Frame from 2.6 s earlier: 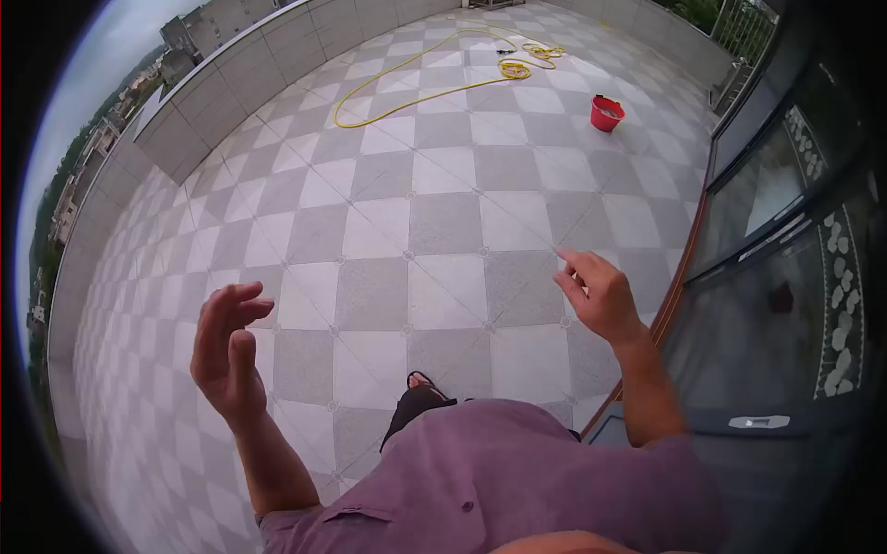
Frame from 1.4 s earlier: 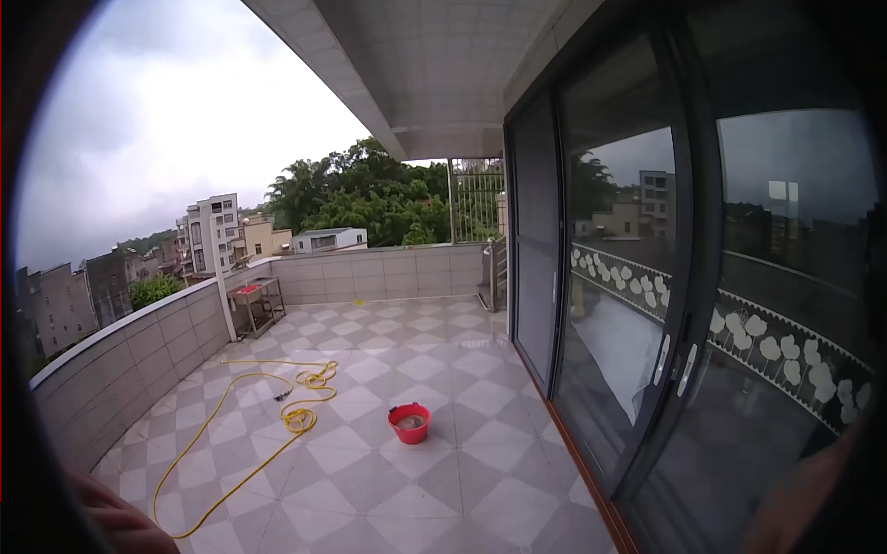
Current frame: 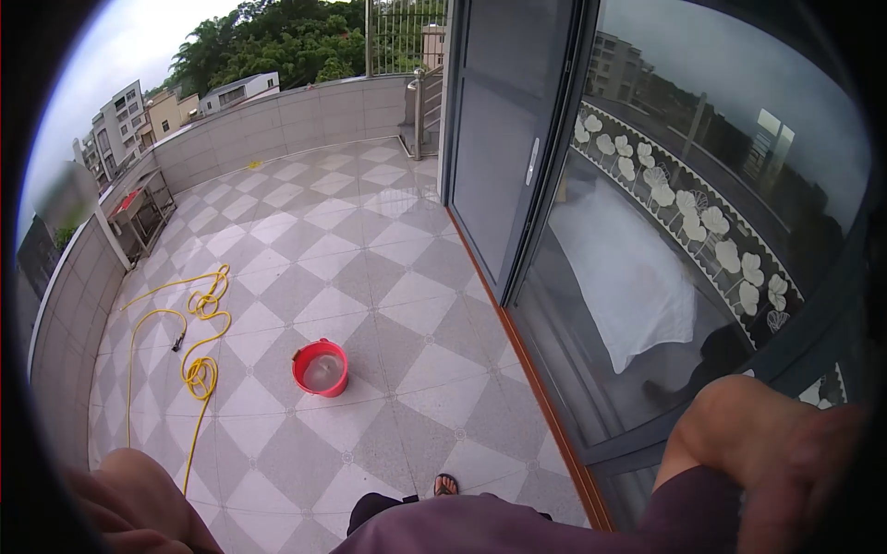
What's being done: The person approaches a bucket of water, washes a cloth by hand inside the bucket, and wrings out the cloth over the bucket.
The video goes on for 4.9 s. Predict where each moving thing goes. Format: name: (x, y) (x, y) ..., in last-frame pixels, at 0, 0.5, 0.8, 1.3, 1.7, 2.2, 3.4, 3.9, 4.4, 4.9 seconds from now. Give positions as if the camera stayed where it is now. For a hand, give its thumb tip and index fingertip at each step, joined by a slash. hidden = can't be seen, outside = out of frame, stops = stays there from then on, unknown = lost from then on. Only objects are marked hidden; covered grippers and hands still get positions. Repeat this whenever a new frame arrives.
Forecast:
off-white striped cloth: (326, 370) (326, 370) (326, 370) (326, 370) (326, 370) (326, 370) (309, 362) (322, 374) (304, 367) (316, 367)
left hand: (321, 488)/(344, 479) (239, 305)/(233, 285) (323, 407)/(324, 406) (317, 383)/(321, 389) (329, 336)/(334, 336) (318, 361)/(310, 361) (307, 369)/(313, 365) (316, 378)/(316, 384) (302, 374)/(306, 368) (311, 372)/(315, 369)
right hand: outside/(762, 510) (406, 250)/(408, 240) (384, 357)/(387, 350) (362, 317)/(363, 316) (360, 289)/(363, 289) (326, 351)/(321, 348) (307, 369)/(307, 366) (324, 368)/(326, 367) (304, 366)/(302, 366) (301, 365)/(306, 364)

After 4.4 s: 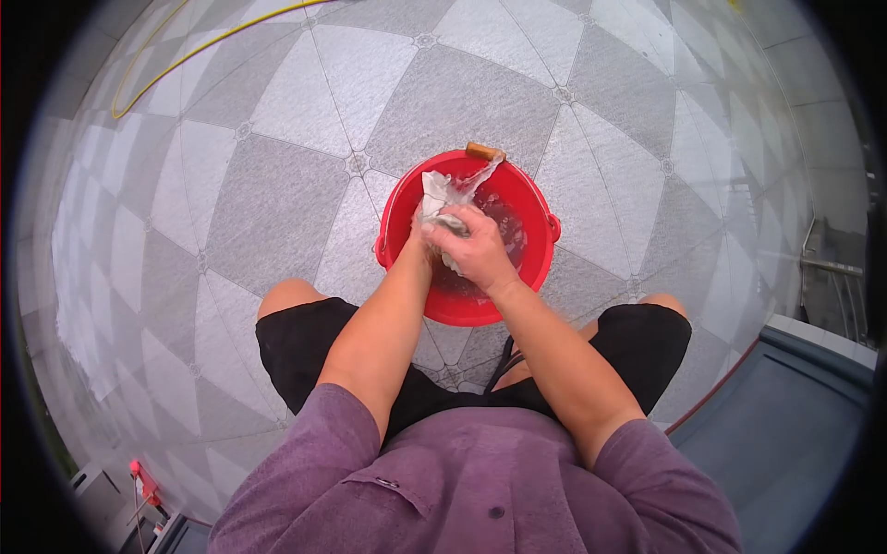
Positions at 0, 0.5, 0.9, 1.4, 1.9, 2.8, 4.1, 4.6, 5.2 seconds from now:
off-white striped cloth: (443, 208) (466, 230) (464, 243) (438, 222) (459, 220) (487, 204) (520, 148) (760, 138) (490, 241)
left hand: (435, 187)/(459, 190) (452, 209)/(466, 213) (443, 219)/(439, 221) (448, 194)/(468, 189) (444, 183)/(445, 196) (515, 160)/(508, 139) (396, 125)/(387, 112) unknown
right hand: (433, 229)/(438, 212) (457, 183)/(470, 188) (481, 225)/(481, 230) (398, 261)/(410, 243) (472, 213)/(487, 197) (518, 150)/(523, 134) (647, 113)/(635, 103) unknown

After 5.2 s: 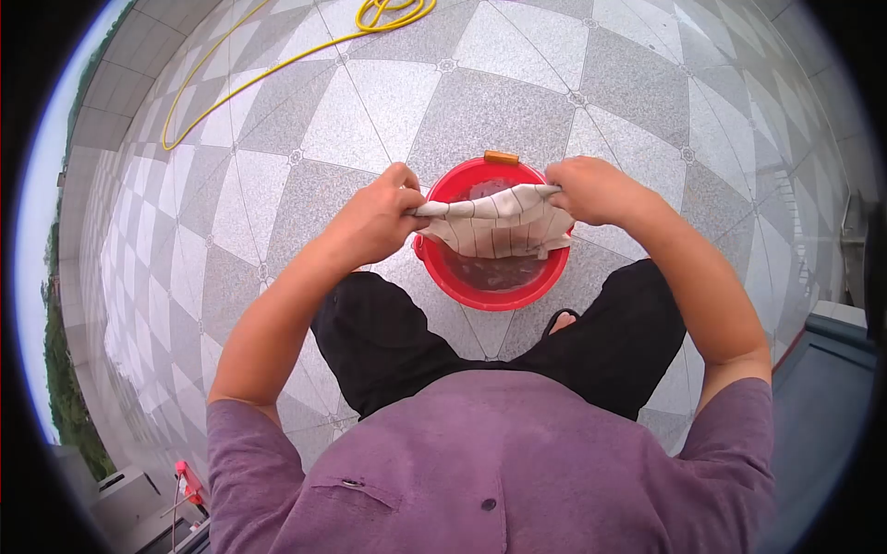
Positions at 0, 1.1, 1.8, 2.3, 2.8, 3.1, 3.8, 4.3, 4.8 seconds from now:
off-white striped cloth: (493, 222) (467, 217) (494, 226) (470, 217) (480, 241) (495, 225) (487, 223) (488, 242) (467, 228)
left hand: (423, 219)/(424, 208) (471, 205)/(484, 203) (460, 210)/(470, 209) (474, 205)/(492, 202) (453, 218)/(461, 219) (468, 207)/(476, 216) (477, 209)/(491, 211) (463, 219)/(469, 219) (470, 204)/(488, 203)
right hand: (556, 201)/(556, 190) (440, 238)/(457, 234) (513, 216)/(503, 216) (454, 229)/(460, 218) (505, 229)/(513, 234) (505, 205)/(499, 202) (477, 193)/(489, 196) (511, 228)/(513, 229) (440, 236)/(445, 224)

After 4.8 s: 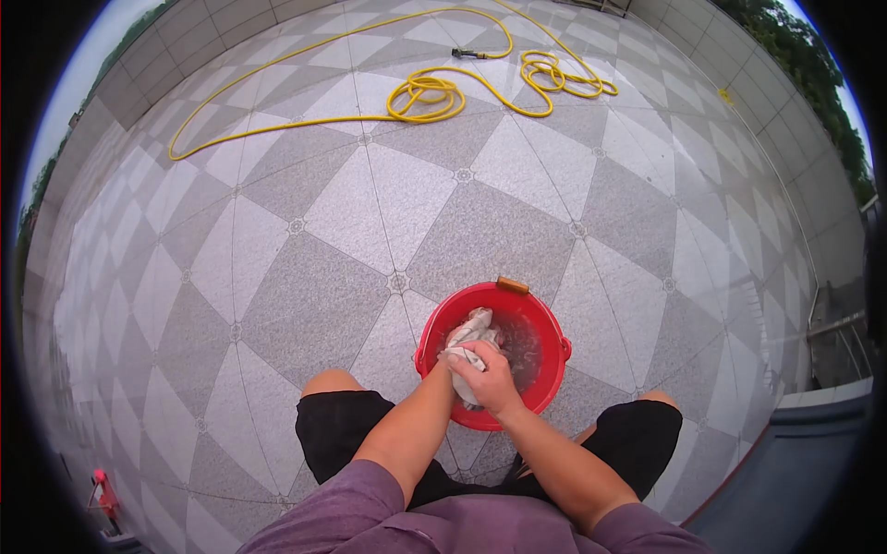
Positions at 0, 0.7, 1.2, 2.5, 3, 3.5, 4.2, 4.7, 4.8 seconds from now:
off-white striped cloth: (470, 349) (477, 349) (487, 351) (493, 352) (482, 337) (488, 344) (474, 350) (484, 351) (488, 344)
left hand: (470, 323)/(486, 325) (458, 331)/(462, 335) (472, 321)/(485, 326) (459, 327)/(461, 325) (485, 312)/(504, 315) (472, 322)/(475, 323) (469, 317)/(488, 320) (484, 331)/(492, 331) (482, 330)/(489, 335)
right hand: (455, 359)/(458, 347) (497, 337)/(507, 348) (497, 327)/(488, 329) (518, 328)/(505, 329) (445, 362)/(454, 356) (503, 336)/(507, 343) (473, 344)/(468, 341) (486, 320)/(493, 326) (496, 319)/(504, 324)

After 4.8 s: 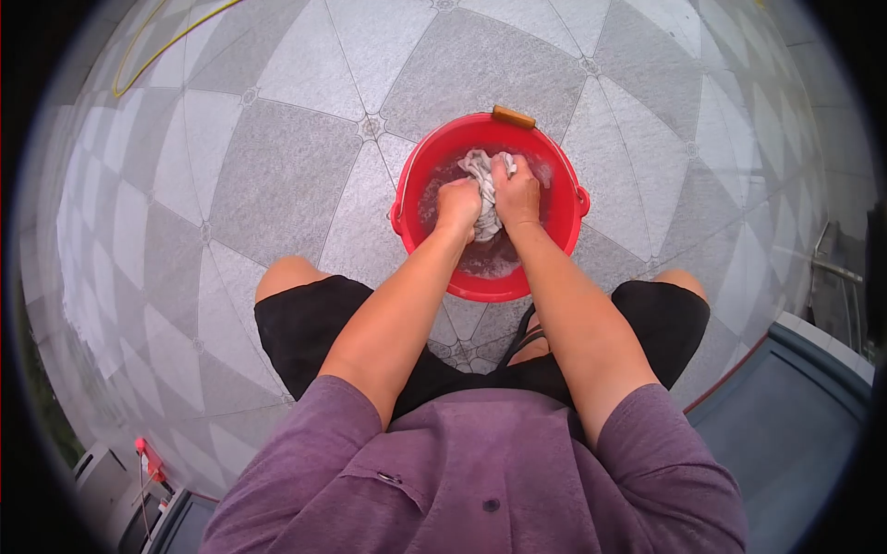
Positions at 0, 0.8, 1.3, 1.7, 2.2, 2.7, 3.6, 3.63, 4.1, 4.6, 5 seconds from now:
off-white striped cloth: (485, 193) (481, 198) (465, 183) (477, 202) (490, 200) (463, 186) (489, 201) (491, 197) (475, 185) (476, 191) (489, 206)
left hand: (476, 175)/(486, 180) (454, 162)/(477, 167) (468, 172)/(481, 169) (454, 178)/(455, 177) (458, 164)/(474, 166) (472, 162)/(485, 159) (454, 170)/(466, 168) (458, 167)/(472, 166) (465, 162)/(490, 157) (456, 171)/(458, 170) (448, 179)/(445, 183)
right hand: (494, 160)/(504, 167) (487, 182)/(476, 180) (468, 176)/(481, 177) (501, 193)/(508, 203) (506, 171)/(491, 168) (445, 196)/(460, 192) (510, 165)/(492, 164) (508, 164)/(489, 163) (431, 209)/(445, 200) (499, 175)/(512, 186) (515, 187)/(509, 186)

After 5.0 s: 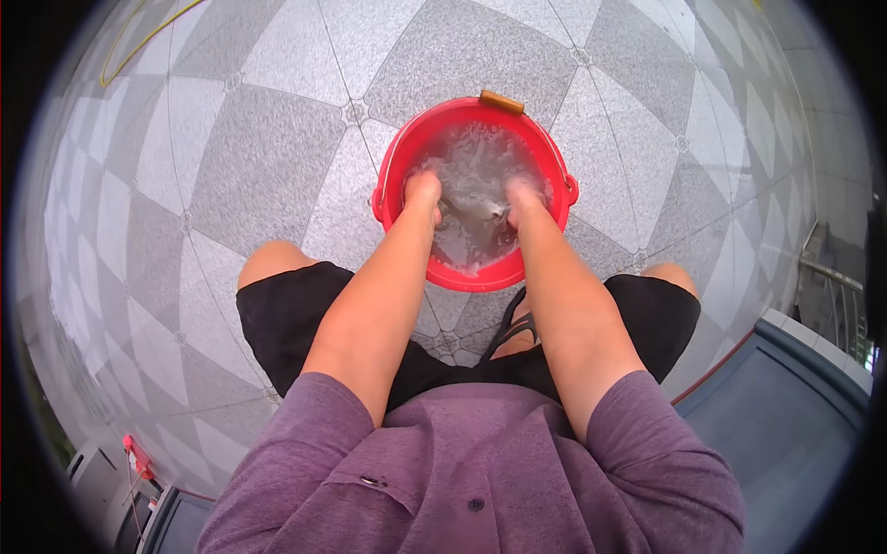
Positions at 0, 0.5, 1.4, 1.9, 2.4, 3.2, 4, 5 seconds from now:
off-white striped cloth: (474, 194) (456, 178) (464, 209) (468, 193) (445, 169) (472, 204) (472, 188) (453, 194)
left hand: (433, 166)/(429, 171) (448, 137)/(478, 145) (434, 174)/(441, 174) (436, 152)/(459, 154) (447, 155)/(466, 154) (431, 160)/(433, 160) (457, 156)/(468, 160) (433, 151)/(455, 154)
right hand: (500, 175)/(494, 175) (420, 188)/(425, 178) (487, 199)/(493, 200) (485, 162)/(467, 161) (437, 170)/(453, 165) (496, 173)/(478, 174) (472, 150)/(478, 157) (470, 161)/(449, 161)

